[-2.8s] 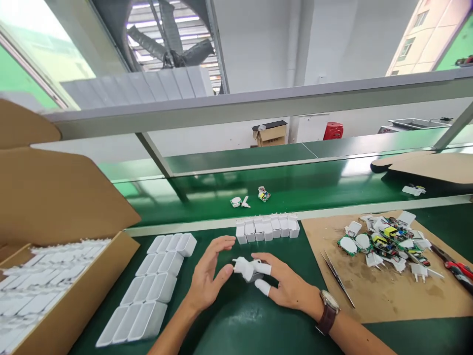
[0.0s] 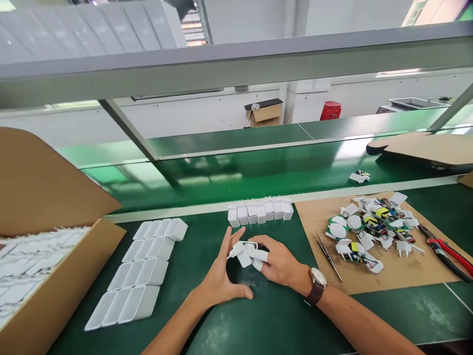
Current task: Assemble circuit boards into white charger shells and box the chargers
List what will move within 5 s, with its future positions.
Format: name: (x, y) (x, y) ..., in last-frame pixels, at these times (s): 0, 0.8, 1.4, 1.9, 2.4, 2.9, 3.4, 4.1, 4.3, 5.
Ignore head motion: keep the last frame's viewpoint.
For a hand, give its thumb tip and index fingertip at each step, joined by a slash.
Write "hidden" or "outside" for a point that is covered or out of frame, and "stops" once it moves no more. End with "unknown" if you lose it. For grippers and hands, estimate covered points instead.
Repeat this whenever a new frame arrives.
white charger with plug cap: (245, 253) (245, 257) (244, 255) (245, 254) (248, 258) (247, 251) (248, 252) (246, 259) (230, 242) (225, 217)
left hand: (248, 301)/(228, 228) (243, 258)/(243, 239) (238, 257)/(239, 242) (238, 257)/(239, 243) (251, 271)/(239, 244) (250, 272)/(237, 242) (244, 258)/(248, 248) (252, 269)/(250, 265) (235, 247)/(230, 244) (265, 192)/(260, 186)
right hand: (255, 260)/(245, 253) (254, 262)/(244, 255) (250, 265)/(245, 249) (250, 268)/(245, 251) (251, 248)/(241, 253) (251, 256)/(244, 246) (249, 266)/(248, 240) (248, 277)/(244, 238) (246, 276)/(244, 239) (248, 280)/(252, 274)

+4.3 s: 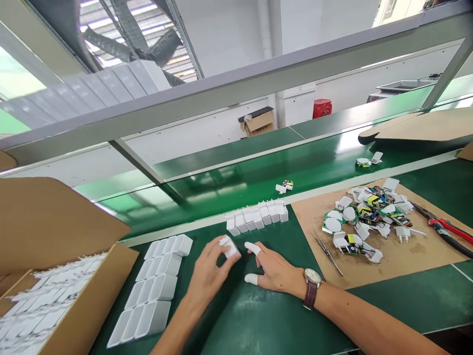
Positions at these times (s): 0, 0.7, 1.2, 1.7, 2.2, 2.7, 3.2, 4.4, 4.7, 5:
white charger with plug cap: (230, 248) (224, 226) stops
circuit board with white plug: (285, 186) (285, 186) (274, 190) (273, 186) (250, 251) (263, 246) hidden (238, 246) stops
white charger shell: (117, 329) (117, 329) (117, 329) (117, 329) (117, 329) (171, 294) (217, 264) (233, 250) stops
left hand: (234, 253)/(229, 250) (256, 197)/(252, 192) (273, 192)/(269, 188) (259, 189)/(260, 182) (238, 276)/(236, 248) (155, 309)/(145, 308) (218, 280)/(216, 280) (238, 256)/(235, 234) (240, 257)/(237, 236) (241, 257)/(239, 237)
right hand: (249, 280)/(244, 245) (252, 284)/(255, 278) (245, 283)/(250, 274) (256, 248)/(249, 244) (257, 240)/(252, 238) (269, 242)/(269, 236) unknown

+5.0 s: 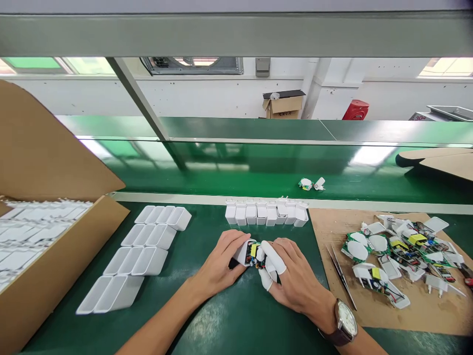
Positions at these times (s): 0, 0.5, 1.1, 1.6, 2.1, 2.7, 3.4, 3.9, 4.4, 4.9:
circuit board with white plug: (256, 253) (257, 254) (257, 254) (253, 255) (243, 255) (246, 251) (247, 249) (249, 251) (251, 252) (260, 261)
white charger shell: (243, 252) (244, 253) (245, 253) (243, 261) (237, 257) (249, 254) (254, 254) (254, 269) (255, 255) (258, 260)
left hand: (247, 258)/(253, 236) (246, 257)/(254, 237) (248, 260)/(254, 237) (252, 271)/(258, 237) (253, 287)/(240, 221) (246, 258)/(245, 247) (249, 265)/(246, 245) (260, 278)/(252, 251) (246, 258)/(244, 242) (258, 272)/(257, 266)

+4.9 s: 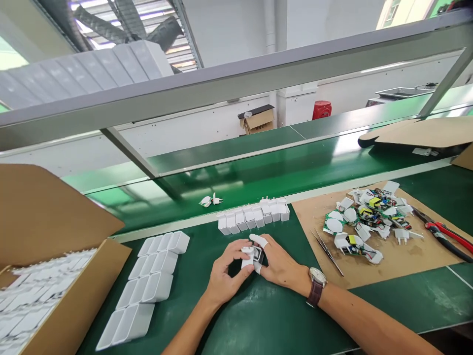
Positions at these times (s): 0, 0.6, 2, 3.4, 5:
white charger shell: (253, 257) (251, 253) (213, 226) stops
circuit board with round white pad and plug: (211, 200) (211, 200) (179, 202) (245, 287) (245, 287)
left hand: (251, 264)/(249, 260) (256, 259)/(253, 252) (190, 197)/(183, 207) (218, 231)/(222, 216) (269, 217)/(269, 191)
right hand: (257, 263)/(249, 237) (261, 265)/(249, 240) (259, 259)/(249, 251) (258, 273)/(242, 262) (287, 222)/(286, 202)

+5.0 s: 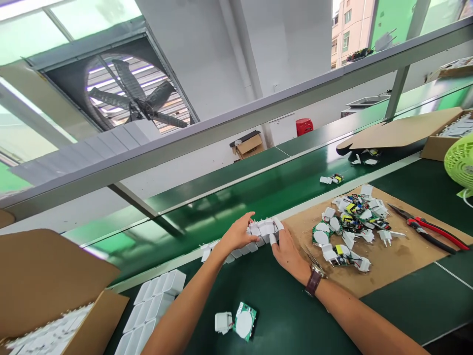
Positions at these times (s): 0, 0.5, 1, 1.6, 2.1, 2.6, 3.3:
circuit board with round white pad and plug: (239, 321) (239, 321) (239, 321) (239, 321) (243, 291) (240, 300) (256, 278)
white charger shell: (176, 282) (176, 282) (176, 282) (176, 282) (175, 281) (193, 282) (236, 290)
left hand: (259, 240)/(256, 213) (268, 237)/(266, 212) (266, 238)/(267, 212) (186, 245)/(178, 231) (177, 290)/(175, 281) (193, 282)/(190, 290) (248, 300)/(240, 280)
right hand: (277, 241)/(271, 221) (276, 240)/(272, 220) (276, 238)/(272, 219) (246, 305)/(235, 276) (248, 287)/(252, 283) (247, 320)/(230, 293) (257, 272)/(252, 272)

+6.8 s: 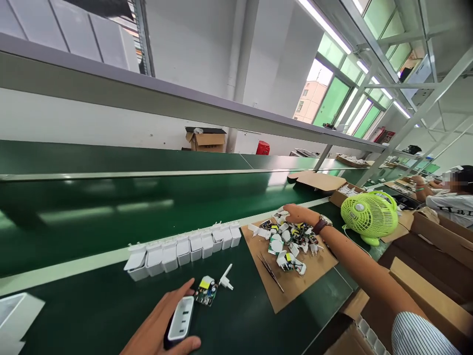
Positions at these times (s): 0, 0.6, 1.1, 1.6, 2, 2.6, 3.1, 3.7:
circuit board with round white pad and plug: (210, 289) (207, 287) (204, 289) (202, 274) (193, 290) stops
white charger shell: hidden (170, 308) (170, 306) (164, 295) (175, 295) stops
right hand: (288, 218)/(282, 217) (214, 300)/(196, 280) (219, 291)/(200, 274) (215, 280)/(204, 259) (206, 300)/(200, 271) (207, 303)/(193, 276) (207, 301)/(193, 277) (206, 299)/(197, 267)

